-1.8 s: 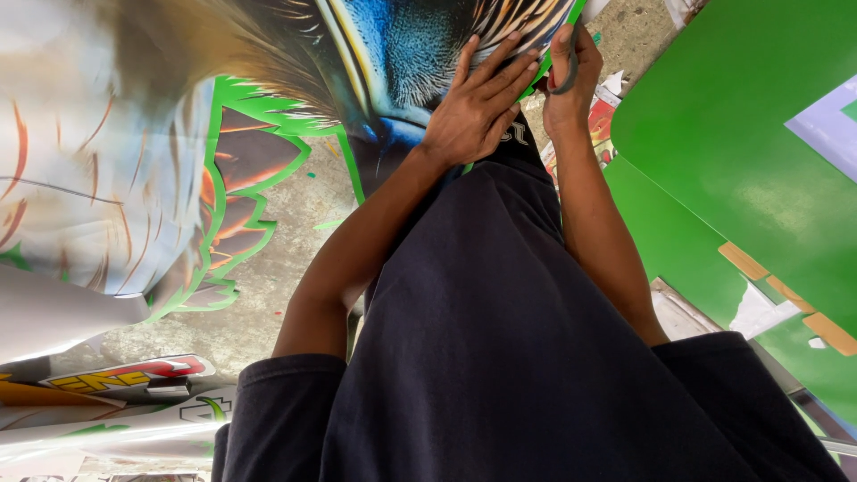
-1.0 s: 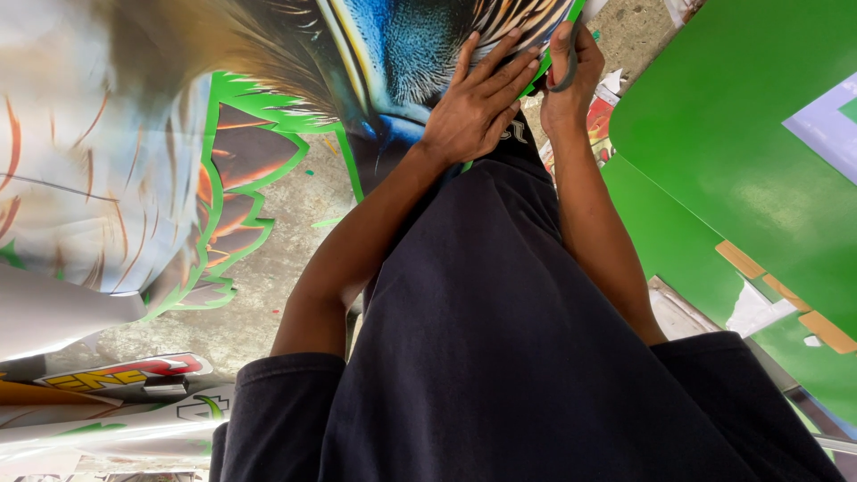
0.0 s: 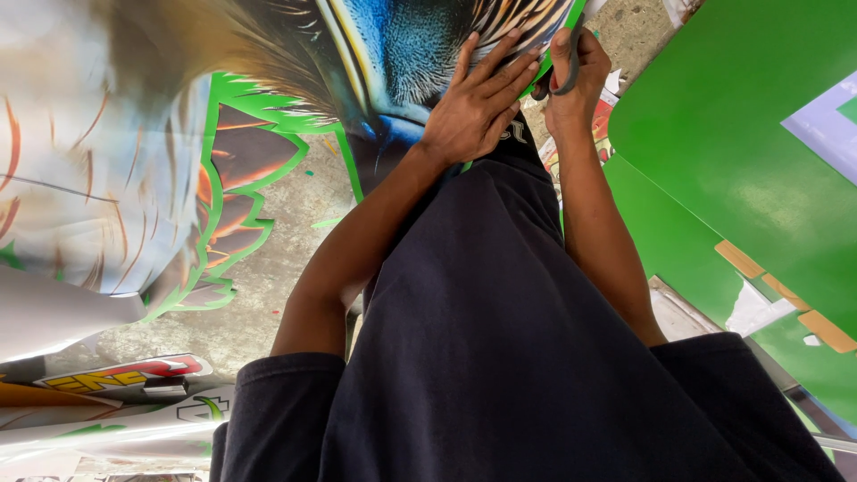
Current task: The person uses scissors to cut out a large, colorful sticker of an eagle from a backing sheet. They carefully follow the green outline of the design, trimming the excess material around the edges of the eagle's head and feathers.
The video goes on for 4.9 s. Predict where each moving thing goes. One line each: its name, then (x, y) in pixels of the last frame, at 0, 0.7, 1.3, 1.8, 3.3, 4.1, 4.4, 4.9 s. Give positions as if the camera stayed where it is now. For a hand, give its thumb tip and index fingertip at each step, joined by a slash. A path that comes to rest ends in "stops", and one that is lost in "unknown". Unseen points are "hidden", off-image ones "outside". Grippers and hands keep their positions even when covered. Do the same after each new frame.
large eagle head sticker with green outline: (252, 64) (252, 64) (252, 63) (250, 64) (247, 68) (230, 18) outside outside
gray-handled scissors: (573, 51) (576, 52) (600, 26) (599, 24) (603, 21) (588, 50) (615, 46) outside
left hand: (523, 101)/(541, 62) (523, 101)/(540, 63) (521, 101)/(541, 65) (519, 102)/(540, 66) (520, 102)/(539, 66) (527, 104)/(545, 64) (494, 93)/(497, 57) (332, 91)/(245, 54)
right hand: (559, 33)/(549, 45) (561, 38)/(556, 57) (588, 17)/(574, 32) (586, 10)/(587, 39) (586, 9)/(578, 25) (567, 83)/(556, 68) (578, 61)/(584, 44) (575, 22)/(603, 1)

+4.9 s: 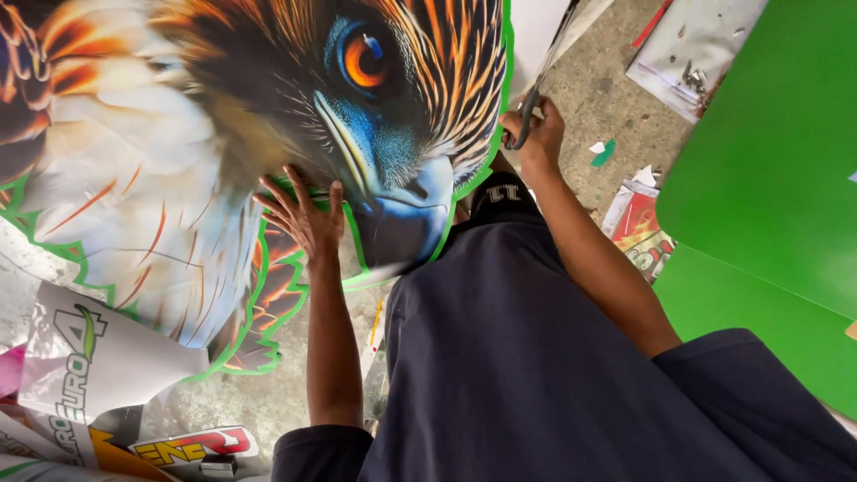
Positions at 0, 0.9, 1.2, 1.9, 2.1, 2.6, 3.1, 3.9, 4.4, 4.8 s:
large eagle head sticker with green outline: (241, 100) (252, 82) (251, 77) (260, 96) (258, 110) (276, 143) stops
gray-handled scissors: (536, 88) (498, 149) (500, 187) (491, 157) (491, 156) (486, 155) stops
left hand: (341, 183)/(287, 166) (468, 219)/(464, 154) (463, 192)/(474, 159) (461, 190)/(473, 157) (460, 190)/(471, 156) (457, 192)/(471, 156) (478, 194)/(472, 155) (468, 192)/(470, 155) stops
right hand: (500, 112)/(520, 97) (472, 176)/(485, 163) (485, 208)/(491, 208) (478, 156)/(491, 180) (477, 153)/(495, 175) (474, 149)/(484, 174) (472, 151)/(476, 170) stops

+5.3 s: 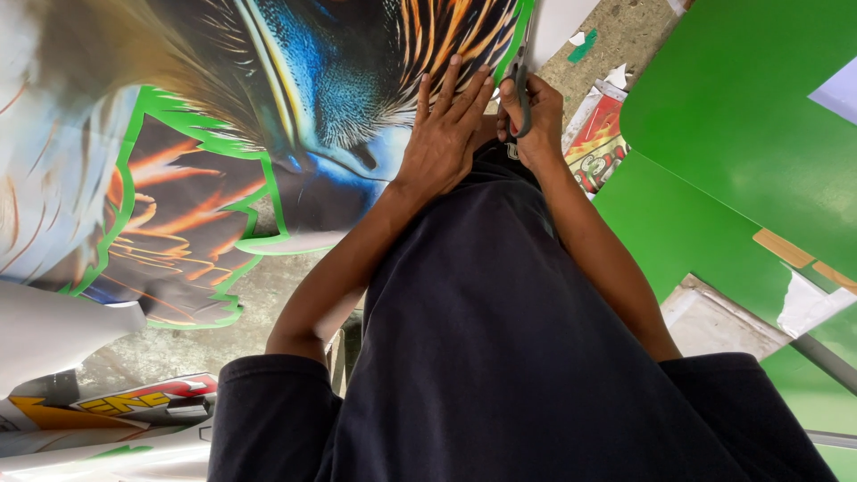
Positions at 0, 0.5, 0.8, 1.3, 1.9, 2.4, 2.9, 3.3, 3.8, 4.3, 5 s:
gray-handled scissors: (520, 70) (531, 61) (529, 55) (530, 54) (532, 55) (532, 54) (533, 55) (532, 54) (536, 53) (531, 55) (525, 54)
right hand: (502, 82)/(501, 96) (520, 80)/(510, 89) (517, 67)/(506, 78) (518, 68)/(509, 78) (516, 67)/(513, 81) (517, 67)/(514, 81) (516, 67)/(516, 82) (515, 69)/(513, 80) (526, 51)/(529, 72) (523, 36)/(523, 64) (514, 39)/(515, 68)

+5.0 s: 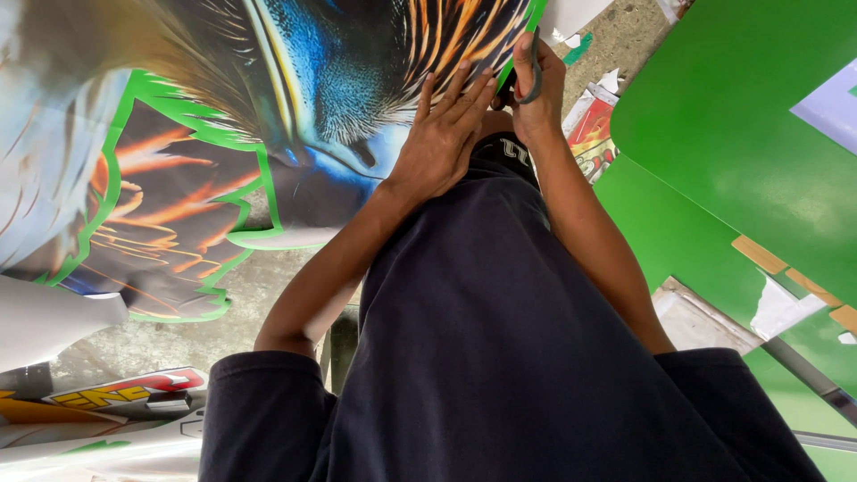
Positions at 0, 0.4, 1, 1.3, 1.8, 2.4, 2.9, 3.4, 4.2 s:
gray-handled scissors: (530, 56) (530, 57) (532, 57) (533, 57) (535, 56) (549, 30) (548, 28) (549, 31) (561, 15)
right hand: (521, 40)/(520, 69) (521, 42)/(516, 68) (519, 44)/(514, 72) (518, 44)/(517, 73) (518, 43)/(519, 75) (532, 17)/(532, 49) (531, 18)/(521, 41) (527, 20)/(528, 46) (543, 1)/(532, 14)

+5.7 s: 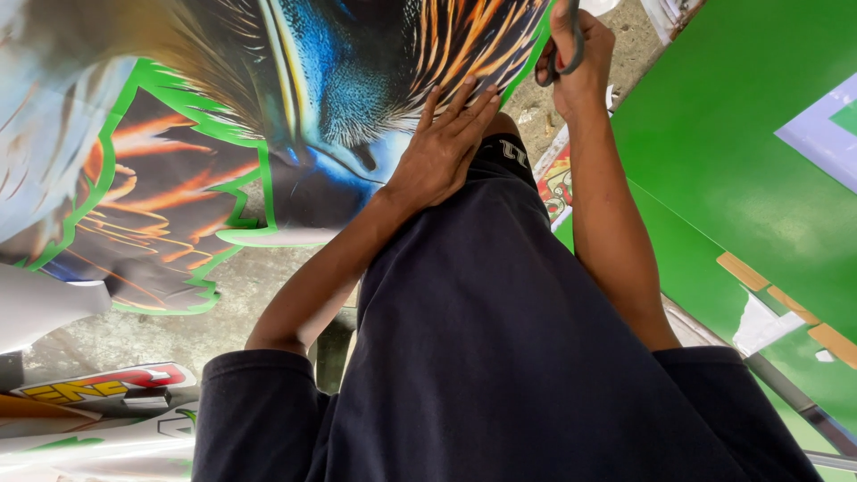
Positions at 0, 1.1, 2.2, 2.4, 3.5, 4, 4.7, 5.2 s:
large eagle head sticker with green outline: (234, 40) (233, 44) (235, 39) (235, 36) (234, 38) (235, 40) (242, 22) outside
gray-handled scissors: (572, 29) (581, 14) (587, 5) outside outside outside outside outside
left hand: (480, 138)/(498, 99) (479, 142)/(496, 103) (477, 142)/(495, 103) (475, 146)/(494, 106) (475, 148)/(494, 109) (476, 149)/(493, 109) (475, 150)/(495, 112) (466, 154)/(504, 115)
right hand: (555, 10)/(548, 36) outside/(559, 14) outside/(573, 22) (594, 2)/(575, 24) outside outside outside outside

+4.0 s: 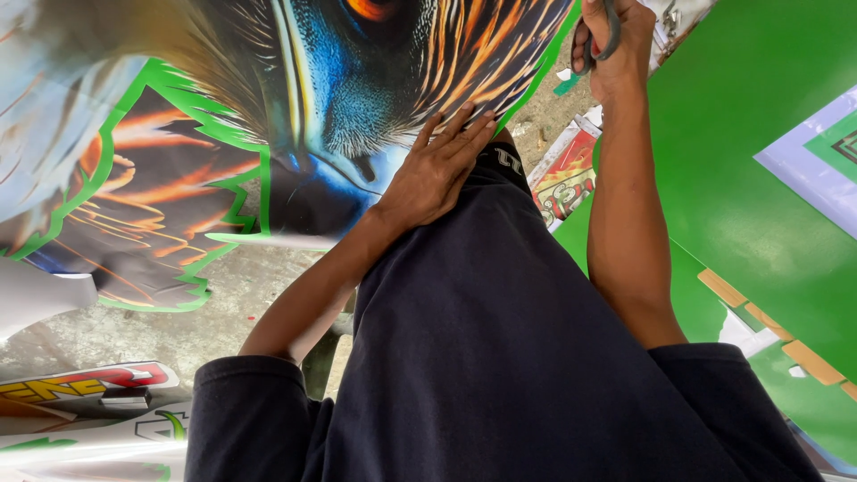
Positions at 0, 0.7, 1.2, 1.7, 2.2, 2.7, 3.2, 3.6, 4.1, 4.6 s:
large eagle head sticker with green outline: (246, 43) (255, 26) outside outside outside outside outside outside outside outside
gray-handled scissors: (605, 21) (604, 9) outside outside outside outside outside (691, 45) (578, 96) (657, 110)
left hand: (476, 161)/(494, 124) (475, 162)/(496, 126) (466, 166)/(505, 131) (478, 187)/(508, 143) (476, 197)/(490, 144) (253, 173)/(193, 187) (256, 197)/(238, 201) (56, 173)/outside (415, 143)/(397, 94) (456, 156)/(470, 127)
right hand: outside/(575, 20) outside/(579, 14) outside outside outside outside outside (643, 18)/(649, 34) (535, 101)/(549, 97) (611, 103)/(622, 105)

